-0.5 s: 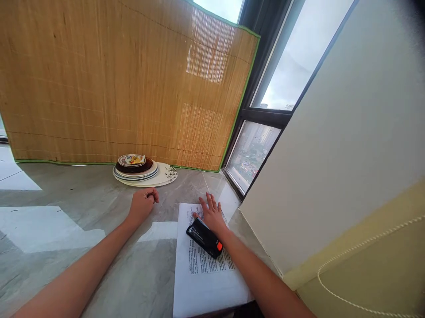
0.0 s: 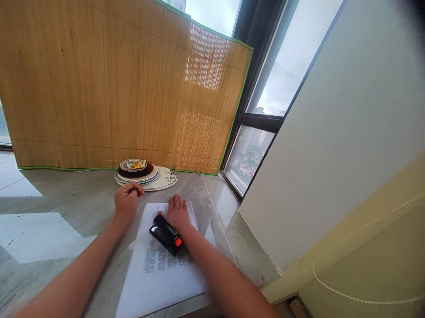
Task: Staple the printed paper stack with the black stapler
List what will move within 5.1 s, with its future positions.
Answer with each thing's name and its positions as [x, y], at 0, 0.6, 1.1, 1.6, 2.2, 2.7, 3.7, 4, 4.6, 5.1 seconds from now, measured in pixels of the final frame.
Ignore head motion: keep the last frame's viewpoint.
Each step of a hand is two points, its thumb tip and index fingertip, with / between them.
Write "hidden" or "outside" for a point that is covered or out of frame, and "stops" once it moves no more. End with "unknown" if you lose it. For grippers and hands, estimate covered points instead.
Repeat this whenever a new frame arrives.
black stapler: [167, 234] [167, 234] [167, 234] [185, 221] [196, 201] [192, 204] [189, 208] [189, 208] [187, 200] [188, 201]
printed paper stack: [165, 259] [159, 266] [182, 260] [191, 249] stops
left hand: [139, 193]/[142, 193] [140, 197]/[143, 197] [164, 219]/[164, 225] [173, 215]/[179, 213] [176, 222]/[176, 212] [177, 226]/[177, 211] [175, 225]/[176, 211] [175, 225]/[176, 209] [164, 194]/[170, 201] [164, 200]/[171, 197]
right hand: [158, 212]/[170, 199] [152, 225]/[154, 215] [179, 217]/[177, 212] [171, 253]/[175, 231] [192, 207]/[191, 200] [188, 207]/[186, 202] [200, 201]/[203, 211] [193, 200]/[192, 201] [191, 207]/[183, 205] [192, 206]/[183, 206]

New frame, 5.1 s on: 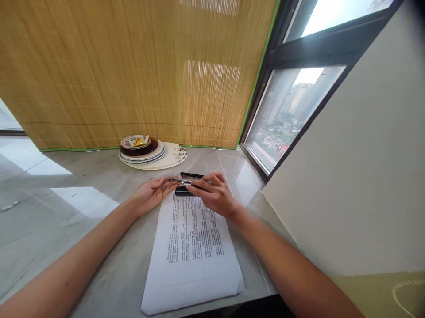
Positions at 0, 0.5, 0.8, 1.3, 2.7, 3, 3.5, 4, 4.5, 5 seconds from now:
black stapler: [189, 184] [187, 194] [176, 200] [183, 191] [192, 188] [203, 179] [200, 182] [195, 188] [195, 188] [200, 193]
left hand: [168, 179]/[175, 177] [164, 172]/[166, 169] [176, 188]/[179, 180] [181, 195]/[189, 186] [164, 177]/[167, 178] [168, 176]/[171, 173] [172, 177]/[172, 168] [178, 186]/[181, 184] [179, 191]/[183, 187] [182, 195]/[182, 189]
right hand: [199, 188]/[186, 189] [187, 200]/[186, 187] [176, 205]/[174, 200] [181, 199]/[181, 205] [192, 191]/[187, 178] [201, 182]/[200, 170] [199, 185]/[196, 173] [195, 190]/[188, 180] [195, 192]/[188, 182] [198, 197]/[193, 184]

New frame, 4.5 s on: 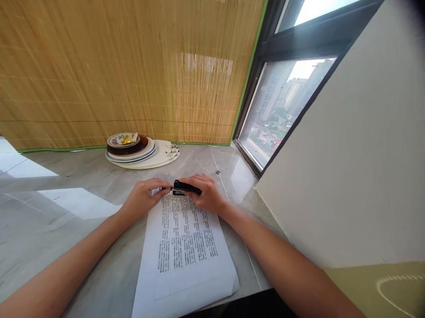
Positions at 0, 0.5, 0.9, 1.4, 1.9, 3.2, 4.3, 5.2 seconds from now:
black stapler: [186, 187] [190, 192] [198, 180] [225, 193] [214, 201] [211, 203] [210, 170] [185, 235]
printed paper stack: [184, 246] [184, 246] [184, 246] [184, 246] [184, 246] [184, 246] [184, 246] [201, 253]
left hand: [170, 190]/[174, 186] [172, 195]/[172, 188] [178, 191]/[179, 187] [185, 223]/[200, 210] [186, 232]/[206, 219] [188, 232]/[205, 219] [173, 194]/[184, 183] [160, 183]/[165, 182]
right hand: [186, 191]/[178, 181] [189, 196]/[183, 184] [195, 184]/[193, 165] [225, 200]/[218, 196] [195, 201]/[204, 202] [193, 187]/[200, 196] [204, 167]/[206, 169] [185, 208]/[189, 192]

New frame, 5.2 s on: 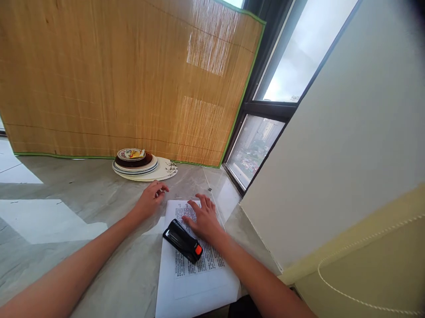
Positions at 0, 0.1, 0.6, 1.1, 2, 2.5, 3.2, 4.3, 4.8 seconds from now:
black stapler: [183, 241] [183, 241] [183, 241] [183, 241] [170, 233] [169, 223] [185, 198] [179, 203] [179, 202]
printed paper stack: [196, 260] [197, 259] [206, 240] [124, 258] [181, 251] stops
left hand: [165, 193]/[169, 193] [164, 194]/[169, 193] [162, 192]/[168, 192] [124, 172]/[124, 169] [166, 210]/[172, 206] [164, 211]/[172, 205] [166, 219]/[169, 203] [165, 213]/[163, 207] [166, 213]/[163, 207]
right hand: [185, 217]/[188, 204] [187, 216]/[192, 201] [197, 203]/[205, 192] [125, 209]/[141, 190] [168, 237]/[173, 221] [174, 229]/[167, 213] [190, 199]/[187, 192] [199, 194]/[194, 201] [197, 196]/[200, 203]

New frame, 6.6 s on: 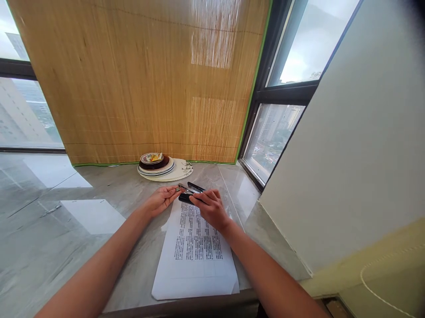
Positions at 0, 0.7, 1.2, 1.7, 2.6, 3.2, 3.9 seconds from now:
black stapler: [193, 193] [195, 201] [196, 201] [196, 202] [195, 202] [196, 202] [192, 202]
small strip of staples: hidden hidden [174, 183] [174, 183] [174, 183] [174, 183] [186, 198]
left hand: [176, 191]/[181, 187] [171, 184]/[173, 180] [173, 184]/[172, 181] [174, 184]/[173, 181] [175, 185]/[173, 181] [175, 185]/[173, 181] [185, 201]/[185, 192]
right hand: [199, 200]/[188, 200] [196, 206]/[197, 198] [196, 207]/[197, 199] [197, 207]/[197, 200] [197, 207]/[197, 200] [196, 207]/[197, 200] [189, 205]/[189, 203]

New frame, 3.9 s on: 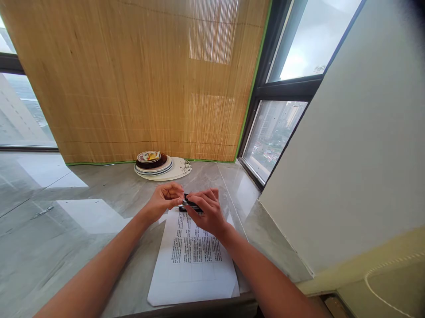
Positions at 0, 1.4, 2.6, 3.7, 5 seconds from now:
small strip of staples: [184, 198] [187, 200] [187, 202] hidden [218, 188]
left hand: [183, 201]/[183, 192] [186, 202]/[184, 194] [187, 203]/[185, 195] [175, 187]/[170, 183] [157, 188]/[160, 190]
right hand: [187, 206]/[187, 203] [190, 204]/[186, 207] [192, 203]/[187, 208] [216, 183]/[213, 184] [191, 207]/[190, 196]

